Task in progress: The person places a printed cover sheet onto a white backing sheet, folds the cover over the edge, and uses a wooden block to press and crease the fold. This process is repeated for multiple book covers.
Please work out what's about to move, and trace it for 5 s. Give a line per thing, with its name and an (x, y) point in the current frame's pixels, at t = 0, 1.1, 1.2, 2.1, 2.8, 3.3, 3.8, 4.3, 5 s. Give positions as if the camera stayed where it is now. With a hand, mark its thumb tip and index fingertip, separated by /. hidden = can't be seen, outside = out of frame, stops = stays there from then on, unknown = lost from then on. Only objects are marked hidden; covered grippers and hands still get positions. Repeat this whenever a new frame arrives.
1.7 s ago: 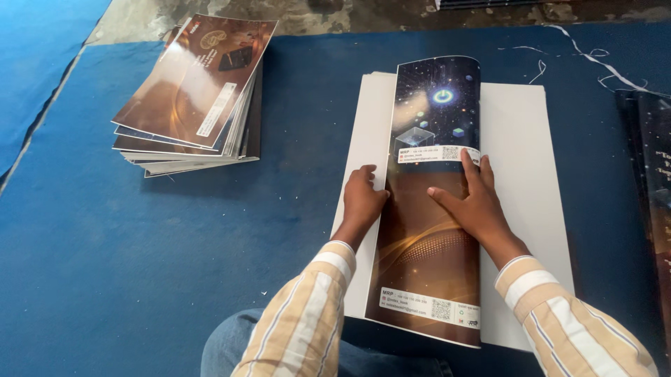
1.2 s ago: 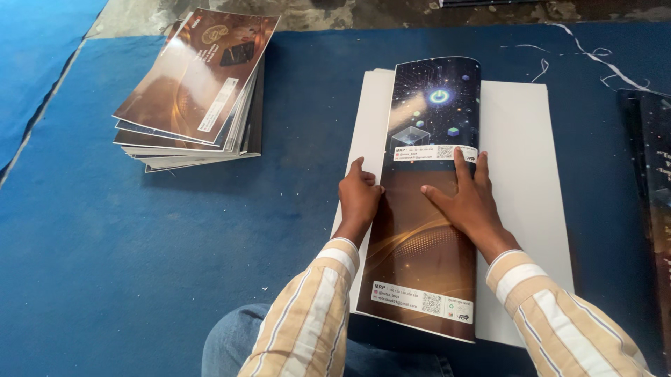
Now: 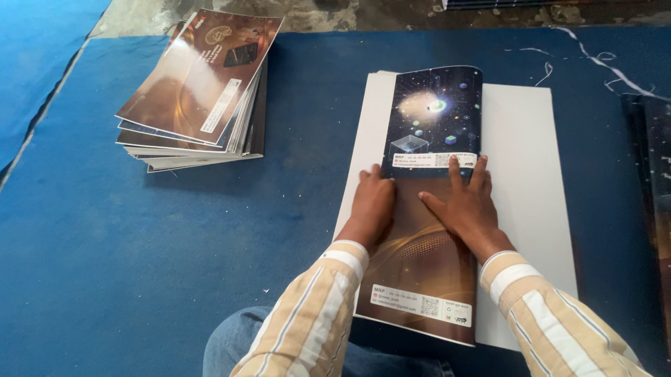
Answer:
dark wooden block: hidden hidden hidden (576, 263) (468, 241) (477, 251) (484, 223) (489, 190) (492, 151)
left hand: (385, 203)/(388, 191) (403, 209)/(422, 169) (397, 216)/(421, 171) (395, 219)/(421, 171) (401, 219)/(421, 174) (399, 220)/(421, 174) (402, 218)/(421, 175) stops
right hand: (420, 196)/(455, 157) (586, 262)/(603, 246) (581, 269)/(598, 257) (568, 267)/(588, 261) (453, 245)/(445, 220) (464, 256)/(458, 234) (472, 227)/(467, 207) (476, 194)/(471, 174) (481, 157)/(479, 136)

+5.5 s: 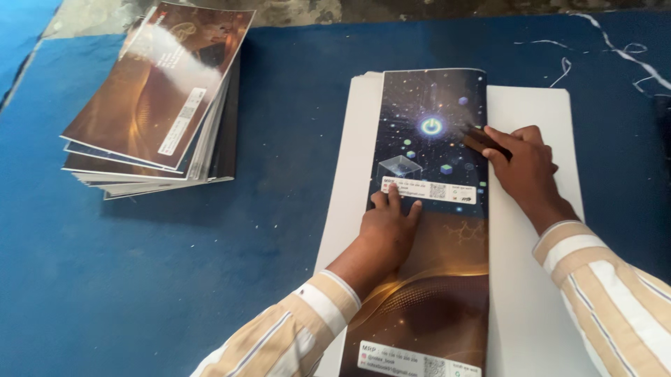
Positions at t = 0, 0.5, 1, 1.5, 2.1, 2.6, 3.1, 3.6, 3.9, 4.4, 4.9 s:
printed navy and brown cover sheet: (428, 215) (432, 206) (427, 198) (422, 195) (432, 208) (425, 232) (424, 242) (424, 248) (425, 249) (431, 235) (431, 242)
dark wooden block: (499, 148) (503, 125) (498, 102) (492, 97) (486, 153) (480, 245) (478, 304) (489, 352) (498, 376) (537, 321) (604, 305)
left hand: (397, 261)/(419, 199) (395, 255)/(418, 203) (407, 269)/(415, 203) (408, 266)/(413, 201) (389, 249)/(399, 192) (387, 244)/(398, 193) (385, 247)/(395, 195) (385, 248)/(395, 196) (385, 243)/(395, 196) (385, 248)/(384, 196) (388, 255)/(377, 193)
right hand: (485, 154)/(486, 131) (488, 126)/(492, 104) (486, 104)/(495, 88) (481, 97)/(494, 83) (471, 156)/(472, 133) (466, 246)/(457, 220) (466, 315)/(447, 287) (474, 370)/(450, 346) outside/(456, 370) (521, 324)/(510, 294) (604, 301)/(611, 283)

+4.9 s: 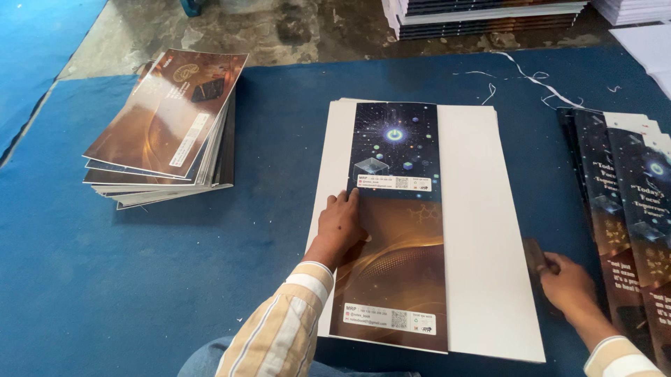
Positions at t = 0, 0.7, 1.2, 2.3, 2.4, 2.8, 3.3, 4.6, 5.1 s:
printed navy and brown cover sheet: (394, 204) (385, 209) (502, 211) (578, 231) stops
printed navy and brown cover sheet: hidden (410, 218) (410, 218) (410, 218) (410, 218) (410, 218) (419, 217) (445, 218) (405, 221)
left hand: (366, 240)/(354, 188) (381, 251)/(355, 184) (387, 263)/(356, 198) (390, 263)/(358, 199) (391, 263)/(358, 198) (385, 239)/(350, 196) (331, 229)/(306, 210) (372, 248)/(354, 227) (368, 249)/(354, 204)
right hand: (541, 269)/(546, 256) (431, 233)/(465, 211) (562, 217)/(560, 206) (566, 245)/(590, 239) (548, 234)/(570, 225) (491, 237)/(520, 236) (502, 234)/(519, 230) (556, 202)/(567, 190) (485, 201)/(480, 174)

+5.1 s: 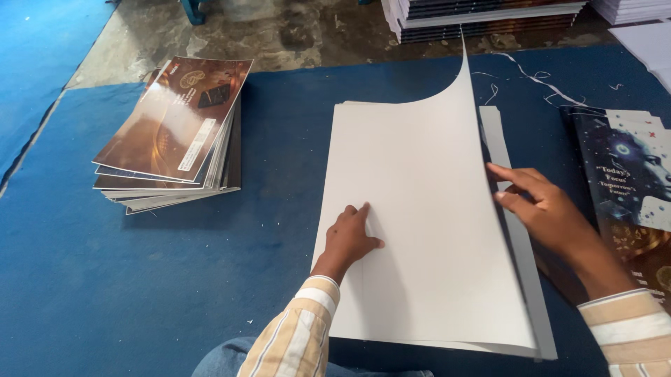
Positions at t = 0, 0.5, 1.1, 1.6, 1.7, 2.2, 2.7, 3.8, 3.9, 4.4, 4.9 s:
left hand: (380, 247)/(365, 203) (379, 250)/(364, 206) (386, 232)/(363, 208) (387, 232)/(363, 209) (383, 232)/(363, 212) (369, 225)/(365, 221) (365, 223)/(366, 218) (370, 223)/(373, 202) (372, 225)/(381, 207) (391, 233)/(385, 220) (389, 232)/(387, 218)
right hand: (497, 195)/(490, 170) (410, 222)/(433, 164) (392, 228)/(411, 179) (433, 198)/(455, 168) (429, 200)/(451, 169) (419, 204)/(445, 171) (417, 204)/(443, 172) (416, 205)/(442, 174) (417, 205)/(442, 175) (430, 208)/(444, 175) (556, 273)/(567, 252)

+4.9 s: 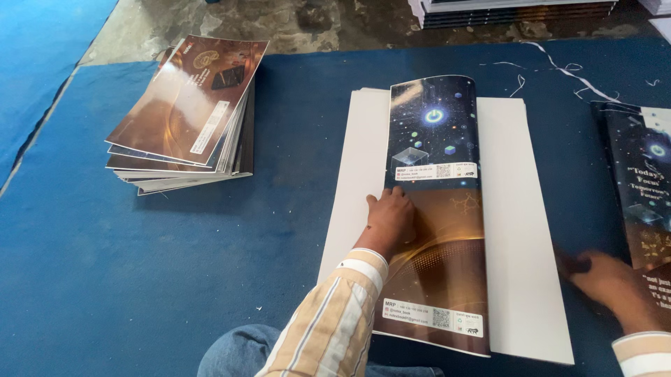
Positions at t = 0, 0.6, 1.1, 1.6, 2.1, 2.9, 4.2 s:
dark wooden block: (577, 270) (584, 233) (467, 250) (471, 254) (482, 237) (485, 187) (482, 114)
left hand: (405, 228)/(404, 213) (404, 238)/(422, 184) (405, 239)/(420, 186) stops
right hand: (576, 276)/(588, 255) (582, 240)/(583, 221) (462, 257)/(458, 237) (470, 263)/(463, 240) (477, 244)/(473, 223) (480, 196)/(478, 177) (478, 127)/(481, 110)

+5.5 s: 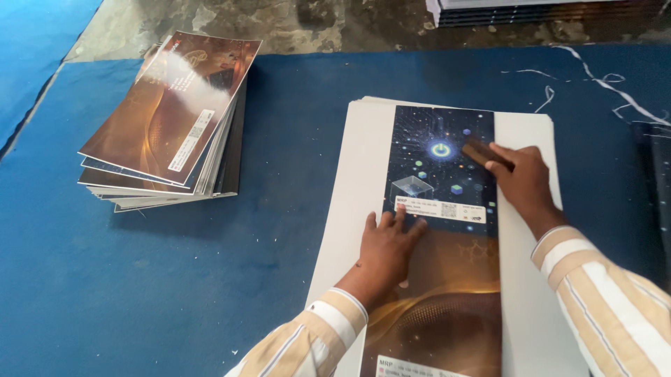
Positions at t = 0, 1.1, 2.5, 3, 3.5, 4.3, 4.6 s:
printed navy and brown cover sheet: (438, 232) (436, 237) (437, 244) (440, 242) (439, 239) (446, 240) (450, 242)
dark wooden block: (495, 160) (499, 292) outside outside (568, 311) (610, 301) (610, 301)
left hand: (402, 279)/(423, 219) (402, 272)/(405, 228) (398, 278)/(407, 228) (401, 280)/(408, 224) (401, 280)/(407, 223) (411, 285)/(407, 226) (415, 284)/(401, 218)
right hand: (487, 167)/(491, 145) (488, 293)/(481, 267) outside/(476, 368) outside (566, 309)/(559, 284) (488, 259)/(520, 251) (483, 265)/(504, 250)

